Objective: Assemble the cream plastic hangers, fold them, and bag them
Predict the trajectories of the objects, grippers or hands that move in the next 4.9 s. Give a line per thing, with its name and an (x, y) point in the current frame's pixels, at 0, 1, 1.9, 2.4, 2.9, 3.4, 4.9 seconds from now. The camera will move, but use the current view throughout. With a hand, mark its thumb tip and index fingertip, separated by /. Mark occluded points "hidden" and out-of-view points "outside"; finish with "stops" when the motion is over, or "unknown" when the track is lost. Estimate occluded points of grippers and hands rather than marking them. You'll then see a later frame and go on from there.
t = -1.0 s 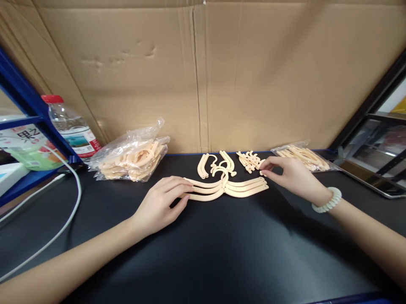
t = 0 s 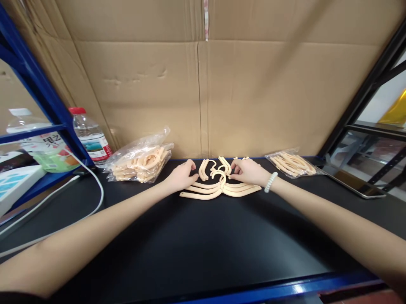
cream plastic hanger arm: (201, 170) (200, 165) (198, 191) (199, 197) (199, 198) (204, 206) (203, 194)
cream plastic hanger hook: (221, 168) (234, 164) (234, 167) (237, 177) (237, 179) (228, 184) (223, 186)
left hand: (197, 175)/(196, 170) (202, 168)/(200, 165) (217, 198)/(209, 197) (218, 203)/(210, 201) (218, 203)/(210, 202) (221, 209)/(216, 210) (227, 213)/(219, 203)
right hand: (232, 176)/(232, 172) (234, 159)/(234, 162) (231, 184)/(227, 186) (231, 192)/(230, 192) (231, 191)/(228, 193) (227, 200)/(228, 205) (222, 204)/(226, 204)

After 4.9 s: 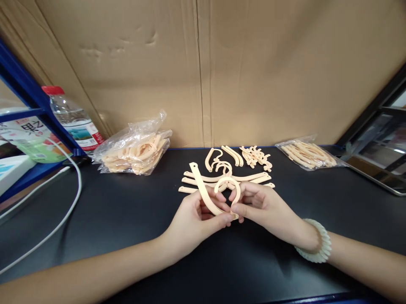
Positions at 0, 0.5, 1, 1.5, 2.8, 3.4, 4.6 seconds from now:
cream plastic hanger arm: (205, 194) (197, 188) (192, 188) (189, 189) (193, 192) (194, 193) (190, 194)
cream plastic hanger hook: (231, 184) (229, 180) (226, 177) (226, 179) (225, 184) (224, 191) (222, 186)
cream plastic hanger arm: (237, 155) (237, 155) (233, 153) (265, 150) (246, 179) (249, 183) (243, 188)
left hand: (235, 216)/(224, 202) (231, 206)/(226, 200) (226, 207)/(226, 197) (225, 204)/(223, 198) (231, 212)/(225, 208) (230, 215)/(225, 210) (229, 210)/(223, 207)
right hand: (229, 205)/(233, 204) (242, 164)/(235, 163) (234, 164)/(231, 166) (262, 144)/(254, 146) (233, 203)/(228, 198) (233, 206)/(230, 202) (230, 212)/(231, 208)

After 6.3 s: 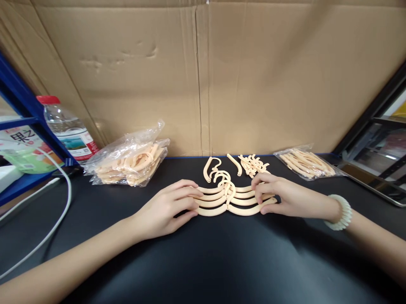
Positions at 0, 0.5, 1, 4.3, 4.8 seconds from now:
cream plastic hanger arm: (204, 212) (204, 204) (205, 202) (186, 201) (186, 201)
cream plastic hanger hook: (228, 188) (228, 182) (228, 180) (231, 186) (231, 186)
cream plastic hanger arm: (252, 211) (250, 202) (249, 199) (252, 204) (252, 204)
cream plastic hanger arm: (206, 169) (206, 169) (206, 169) (188, 166) (208, 187)
left hand: (195, 211)/(201, 212) (194, 204)/(200, 204) (194, 202)/(200, 200) (197, 156)/(195, 156) (214, 177)/(216, 175)
right hand: (261, 212)/(265, 209) (258, 200)/(260, 201) (260, 197)/(262, 200) (258, 159)/(257, 168) (212, 164)/(215, 163)

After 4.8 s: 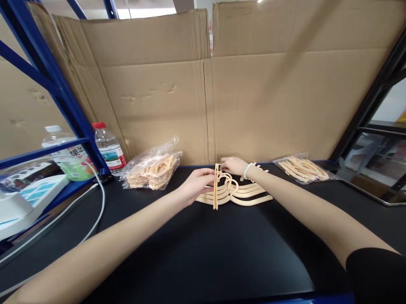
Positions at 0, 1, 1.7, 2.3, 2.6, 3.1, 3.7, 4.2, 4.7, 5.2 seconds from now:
cream plastic hanger arm: (216, 187) (212, 194) (211, 197) (213, 200) (213, 198) (213, 196) (209, 190) (208, 191) (203, 194) (202, 195)
cream plastic hanger hook: (222, 165) (236, 182) (243, 184) (239, 187) (239, 187) (239, 191) (232, 184) (232, 184) (229, 186) (225, 192)
cream plastic hanger arm: (238, 170) (238, 170) (238, 170) (238, 170) (238, 170) (238, 170) (238, 170) (238, 171) (234, 170) (244, 181)
left hand: (220, 178)/(221, 177) (225, 203)/(214, 189) (225, 203)/(224, 202) (226, 207)/(228, 205) (227, 208)/(225, 205) (226, 205)/(219, 196) (230, 204)/(225, 203) (231, 207)/(231, 200) (231, 208)/(227, 205) (232, 208)/(227, 207)
right hand: (219, 170)/(221, 169) (239, 192)/(239, 183) (236, 198)/(238, 201) (233, 202)/(238, 207) (232, 202)/(236, 205) (232, 204)/(233, 209) (245, 178)/(239, 177) (243, 175)/(239, 178) (248, 178)/(241, 177) (234, 202)/(231, 197)

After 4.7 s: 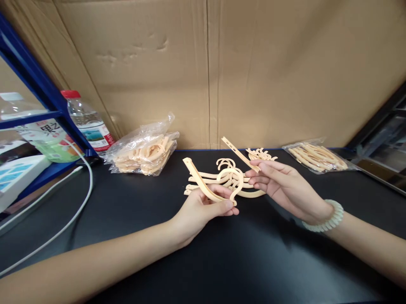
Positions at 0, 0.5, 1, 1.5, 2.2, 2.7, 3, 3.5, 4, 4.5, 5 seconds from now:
cream plastic hanger arm: (199, 185) (199, 185) (199, 185) (199, 185) (199, 185) (199, 185) (199, 185) (199, 185) (223, 188) (216, 189) (209, 169)
cream plastic hanger hook: hidden hidden hidden hidden hidden hidden (241, 172) (241, 172) (239, 169) (232, 169) (219, 155)
cream plastic hanger arm: (253, 195) (253, 195) (253, 195) (253, 195) (253, 195) (253, 195) (253, 195) (253, 195) (253, 189) (243, 192) (228, 171)
cream plastic hanger arm: (202, 186) (200, 187) (201, 190) (202, 192) (206, 188) (204, 182) (216, 196) (215, 202) (219, 196) (211, 197) (206, 174)
cream plastic hanger hook: (235, 177) (230, 184) (228, 193) (228, 198) (233, 185) (229, 163) (250, 178) (239, 174) (238, 174) (232, 175) (220, 159)
cream plastic hanger arm: (242, 156) (258, 170) (260, 178) (258, 183) (257, 185) (265, 187) (275, 196) (264, 199) (259, 194) (248, 196) (232, 175)
stack of cream plastic hangers: (231, 181) (231, 181) (231, 181) (231, 181) (231, 181) (231, 181) (231, 181) (231, 181) (233, 178) (226, 178) (215, 162)
left hand: (238, 204)/(232, 198) (239, 204)/(231, 201) (241, 210)/(233, 208) (242, 213)/(237, 211) (242, 207)/(233, 205) (216, 181)/(210, 183) (211, 195)/(208, 193) (209, 204)/(205, 207) (222, 208)/(226, 183) (214, 201)/(214, 178) (207, 176)/(206, 162)
right hand: (260, 166)/(251, 164) (242, 197)/(237, 190) (240, 204)/(236, 204) (238, 208)/(236, 208) (236, 213)/(235, 211) (276, 185)/(278, 182) (280, 196)/(283, 196) (273, 199)/(274, 202) (254, 197)/(247, 173) (247, 201)/(238, 177) (225, 179)/(227, 160)

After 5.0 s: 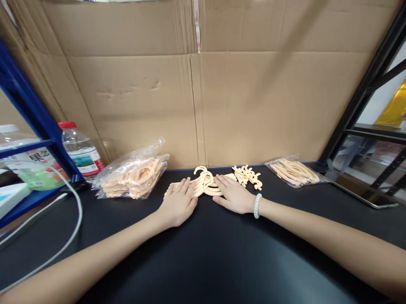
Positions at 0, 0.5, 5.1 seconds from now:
cream plastic hanger arm: (197, 190) (209, 186) (197, 185)
cream plastic hanger hook: (207, 176) (218, 172) (216, 169)
cream plastic hanger arm: (217, 190) (229, 185) (232, 183)
cream plastic hanger arm: (195, 194) (206, 189) (195, 190)
cream plastic hanger hook: (208, 179) (220, 174) (218, 172)
cream plastic hanger arm: (218, 194) (230, 189) (233, 191)
stack of cream plastic hangers: (204, 182) (215, 179) (211, 177)
left hand: (196, 197)/(196, 182) (210, 191)/(209, 179) (199, 203)/(209, 194)
right hand: (213, 198)/(215, 179) (224, 191)/(226, 172) unknown

